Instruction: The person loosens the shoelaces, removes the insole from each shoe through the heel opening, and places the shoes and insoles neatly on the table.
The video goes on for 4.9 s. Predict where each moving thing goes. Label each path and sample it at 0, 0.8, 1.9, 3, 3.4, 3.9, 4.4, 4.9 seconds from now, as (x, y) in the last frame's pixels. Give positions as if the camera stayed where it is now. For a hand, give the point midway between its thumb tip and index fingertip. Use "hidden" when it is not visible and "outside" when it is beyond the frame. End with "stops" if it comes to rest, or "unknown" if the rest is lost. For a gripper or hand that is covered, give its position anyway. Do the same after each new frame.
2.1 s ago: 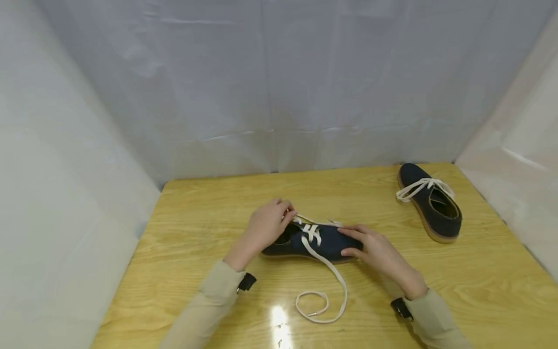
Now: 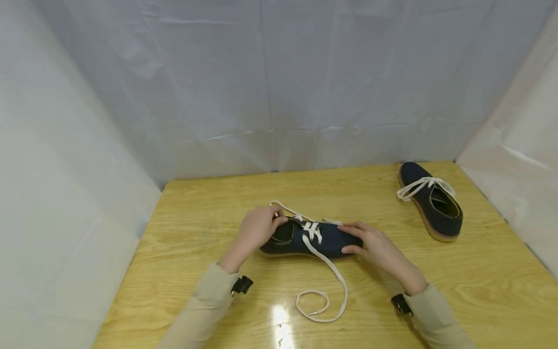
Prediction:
black insole: (282, 231) (280, 224) (267, 221) (254, 218) (237, 218) (238, 225) (242, 223) (226, 211)
left hand: (278, 220) (258, 212) (238, 210) (240, 209) (221, 212) (222, 220) (224, 222) (209, 214)

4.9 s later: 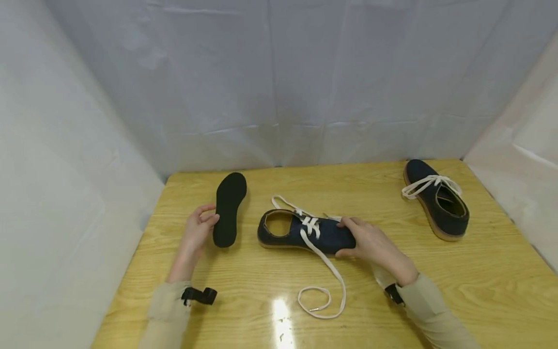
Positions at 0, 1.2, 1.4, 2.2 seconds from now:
left hand: (213, 209) (211, 209) (222, 202) (271, 198)

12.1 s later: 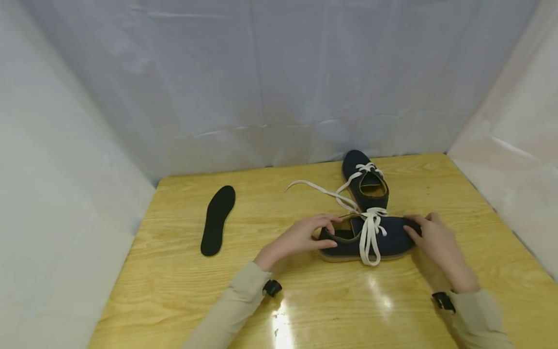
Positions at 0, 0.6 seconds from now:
navy shoe with white laces: (369, 238) (350, 238)
white shoelace: (371, 218) (351, 217)
left hand: (325, 239) (307, 239)
right hand: (393, 221) (376, 221)

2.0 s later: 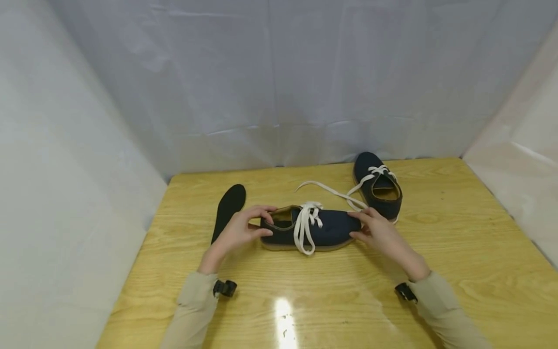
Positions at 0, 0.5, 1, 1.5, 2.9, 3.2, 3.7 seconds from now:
white shoelace: hidden (305, 213) (307, 212) (305, 212) (302, 212) (296, 213) (294, 213)

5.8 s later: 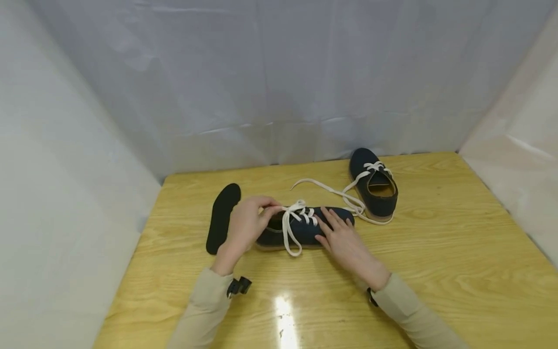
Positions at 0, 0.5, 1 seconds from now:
left hand: (274, 206) (240, 191) (280, 208)

